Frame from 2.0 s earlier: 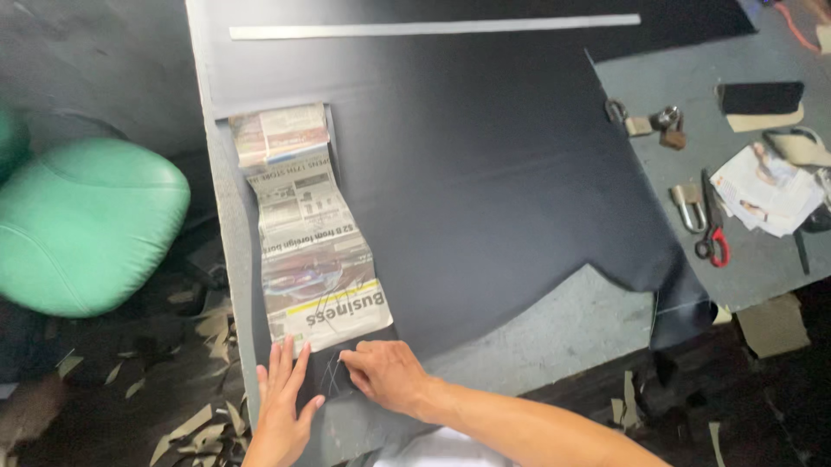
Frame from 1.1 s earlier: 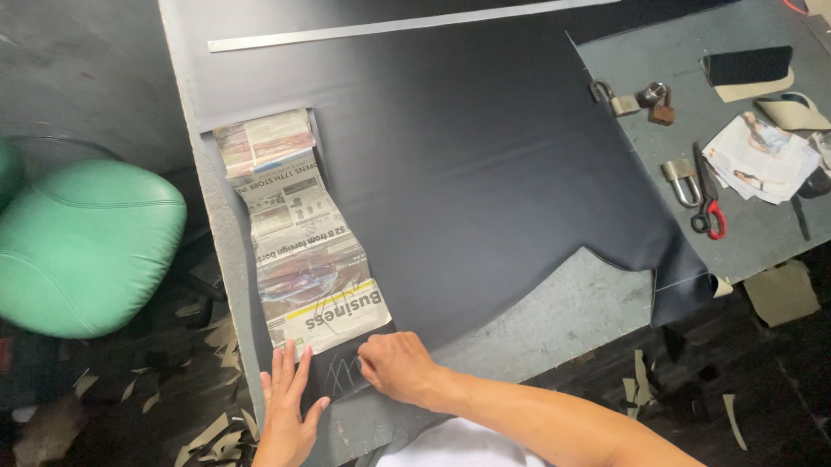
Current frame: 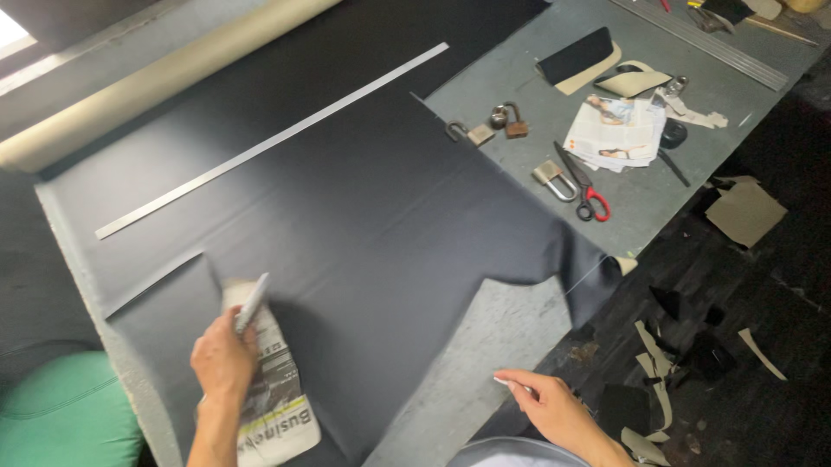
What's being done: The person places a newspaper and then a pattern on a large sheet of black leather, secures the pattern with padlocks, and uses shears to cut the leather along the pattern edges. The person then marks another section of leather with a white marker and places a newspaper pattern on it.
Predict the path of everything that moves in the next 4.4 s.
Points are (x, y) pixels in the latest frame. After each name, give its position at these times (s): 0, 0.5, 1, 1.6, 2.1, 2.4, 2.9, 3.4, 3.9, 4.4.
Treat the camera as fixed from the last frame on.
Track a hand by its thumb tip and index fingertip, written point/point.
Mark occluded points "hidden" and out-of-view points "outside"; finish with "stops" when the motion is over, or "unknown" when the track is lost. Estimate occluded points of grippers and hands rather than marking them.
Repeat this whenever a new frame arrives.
newspaper pattern: (269, 374) (642, 287) outside outside outside outside outside outside hidden hidden
white marker stick: (509, 384) (772, 285) outside outside outside outside outside outside (756, 97) (655, 244)
left hand: (249, 328)/(238, 309) (668, 325)/(654, 308) outside outside outside outside (700, 2)/outside (764, 58)/(755, 51) (728, 292)/(707, 285) (713, 346)/(688, 341)
right hand: (511, 388)/(499, 376) (735, 342)/(749, 301) outside outside outside outside outside outside (680, 152)/(656, 153) (617, 251)/(604, 252)

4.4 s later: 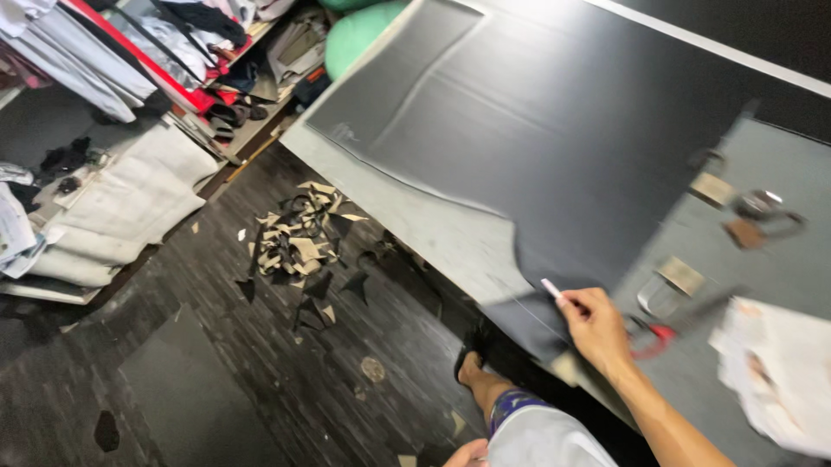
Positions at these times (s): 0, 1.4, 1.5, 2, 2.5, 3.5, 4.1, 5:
white marker stick: (553, 291) (612, 144) stops
curved black leather panel with beige backing: (396, 75) (405, 14) (417, 17) (467, 16) (433, 120) (442, 96) (445, 103) (438, 108)
left hand: (497, 438)/(502, 421) (393, 73)/(411, 82) (381, 51)/(401, 70) outside (385, 67)/(383, 70) (436, 120)/(455, 102) (436, 100)/(457, 90) (392, 103)/(413, 91)
right hand: (563, 303)/(563, 297) (407, 78)/(408, 27) (422, 76)/(416, 39) (487, 51)/(484, 41) (475, 204)/(477, 206) (454, 156)/(487, 146) (488, 166)/(508, 156) (449, 177)/(481, 174)

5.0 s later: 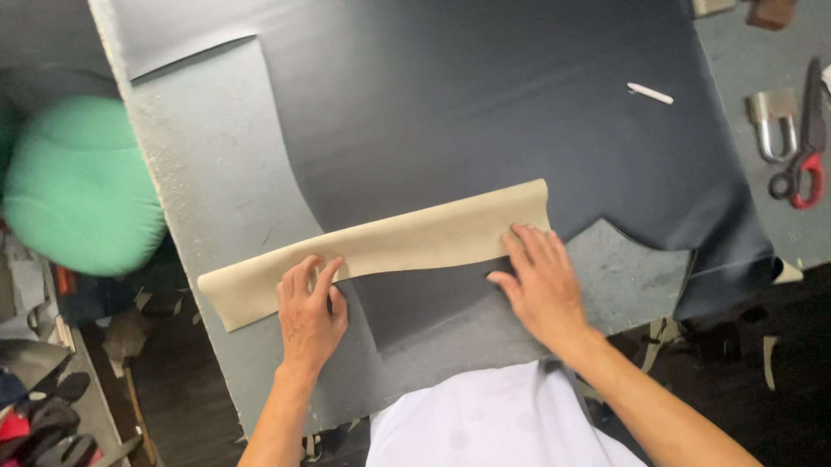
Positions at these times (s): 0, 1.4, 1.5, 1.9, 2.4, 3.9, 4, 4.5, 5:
curved black leather panel with beige backing: (383, 244) (381, 245) (382, 246) (410, 253) (417, 259) (401, 255) (403, 257) (387, 257) (293, 123)
left hand: (332, 297)/(337, 264) (347, 298)/(342, 266) (346, 297)/(342, 266) (347, 297)/(334, 267) (334, 297)/(312, 271) (309, 296)/(293, 271) (301, 290)/(282, 271) (246, 287)/(224, 287) (231, 293)/(221, 289)
right hand: (493, 280)/(510, 240) (474, 296)/(493, 237) (474, 296)/(493, 238) (487, 308)/(508, 252) (497, 320)/(520, 262) (493, 307)/(507, 257) (503, 291)/(508, 257) (538, 202)/(551, 186) outside

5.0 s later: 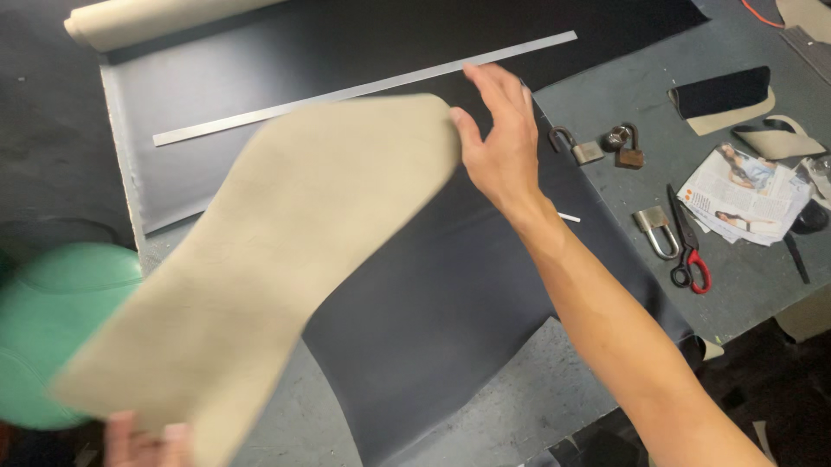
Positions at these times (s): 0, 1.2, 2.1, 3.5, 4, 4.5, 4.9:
curved black leather panel with beige backing: (266, 253) (369, 306) (359, 274) stops
left hand: (186, 424)/(175, 420) (346, 318)/(333, 291) (320, 297)/(307, 274) (336, 300)/(312, 270) (335, 300)/(310, 268) (333, 300)/(307, 269) (323, 297)/(299, 266)
right hand: (456, 119)/(466, 79) (435, 338)/(432, 300) (459, 379)/(462, 309) (460, 369)/(464, 309) (459, 370)/(464, 309) (460, 365)/(462, 305) (453, 359)/(455, 300)

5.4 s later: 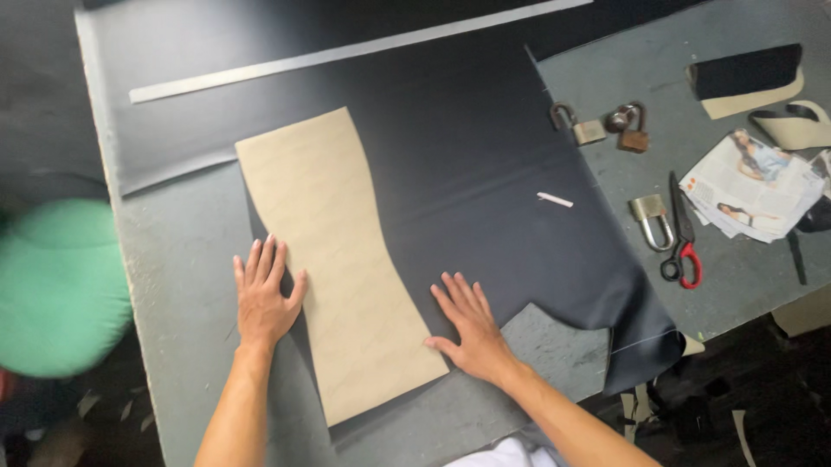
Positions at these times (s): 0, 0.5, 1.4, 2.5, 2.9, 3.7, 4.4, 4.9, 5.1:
open padlock with dark shackle: (580, 127) (580, 127) (569, 134) (354, 330) (356, 327) (372, 353) (351, 308) stops
rusty brown padlock: (634, 134) (634, 134) (618, 135) (392, 224) (312, 235) (331, 225) stops
shiny silver padlock: (652, 219) (652, 219) (630, 177) (412, 251) (336, 237) (307, 147) stops
shears with red and black handles: (682, 239) (682, 239) (682, 239) (682, 239) (682, 239) (682, 239) (672, 223) (685, 262) (522, 405)
left hand: (304, 273)/(282, 242) (380, 230)/(364, 207) (572, 152)/(564, 130) (371, 357)/(361, 325) (374, 360)/(366, 325) (392, 369)/(379, 348) (398, 329)/(386, 307) (403, 321)/(397, 299) (416, 330)/(399, 297)
right hand: (426, 342)/(435, 285) (632, 264)/(632, 243) (632, 181)/(622, 147) (426, 247)/(402, 225) (353, 235)/(321, 226) (495, 197)/(492, 176) (671, 266)/(679, 243) (663, 331)/(662, 302) (536, 453)/(531, 436)

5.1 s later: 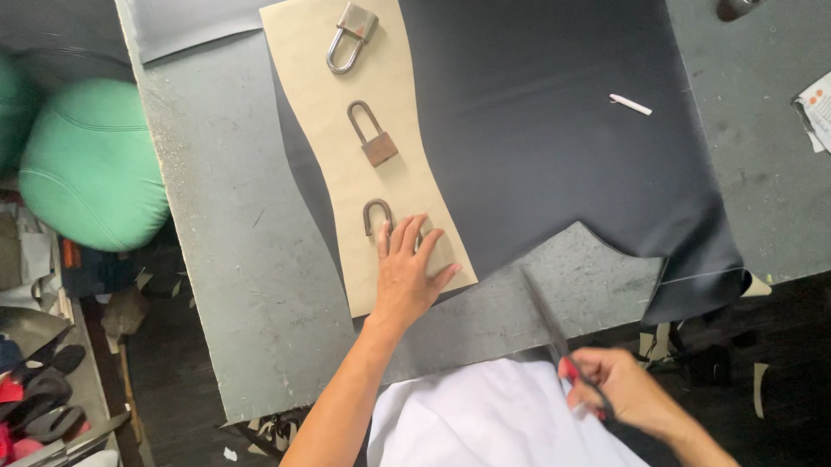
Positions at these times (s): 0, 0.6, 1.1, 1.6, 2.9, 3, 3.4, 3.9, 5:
shears with red and black handles: (561, 344) (520, 350) (520, 350) (524, 349) (503, 309) (503, 308) (497, 290) (498, 296) (477, 311)
left hand: (457, 266)/(441, 232) (464, 279)/(444, 236) (465, 281)/(445, 236) (467, 280)/(446, 236) (462, 280)/(438, 236) (461, 278)/(437, 237) (461, 277)/(439, 235) (446, 284)/(428, 249) (402, 328)/(419, 329)
right hand: (570, 388)/(566, 372) (508, 400)/(518, 383) (504, 399)/(515, 380) (506, 397)/(518, 380) (482, 350)/(498, 336) (481, 348)/(499, 336) (476, 329)/(494, 313) (486, 334)/(496, 325) (510, 350)/(501, 327)

